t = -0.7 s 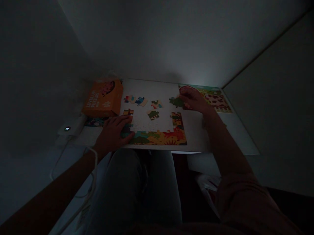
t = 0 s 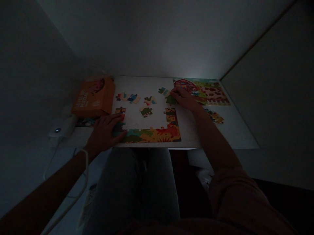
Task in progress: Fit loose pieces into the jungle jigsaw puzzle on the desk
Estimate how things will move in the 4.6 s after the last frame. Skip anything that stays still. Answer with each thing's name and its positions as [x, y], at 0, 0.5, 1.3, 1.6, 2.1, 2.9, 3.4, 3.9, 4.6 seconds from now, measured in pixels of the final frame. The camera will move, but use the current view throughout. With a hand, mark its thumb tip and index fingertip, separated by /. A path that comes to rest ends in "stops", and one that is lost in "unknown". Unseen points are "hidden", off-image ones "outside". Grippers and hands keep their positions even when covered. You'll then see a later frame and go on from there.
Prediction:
olive green jigsaw piece: [146, 112] [146, 112] [146, 112] [146, 112] [145, 111] [125, 103] [122, 105] stops
left hand: [125, 130]/[126, 116] [125, 129]/[124, 116] [125, 130]/[124, 116] [125, 131]/[124, 116] [127, 132]/[124, 117] [128, 132]/[125, 117] [127, 130]/[124, 117] [135, 120]/[129, 107] [133, 121]/[128, 109]
right hand: [168, 93]/[171, 95] [168, 103]/[168, 99] [173, 99]/[173, 98] [163, 107]/[163, 102] [150, 113]/[146, 107] [127, 99]/[134, 97] [129, 100]/[131, 98] [128, 101]/[127, 97] [155, 98]/[157, 94]

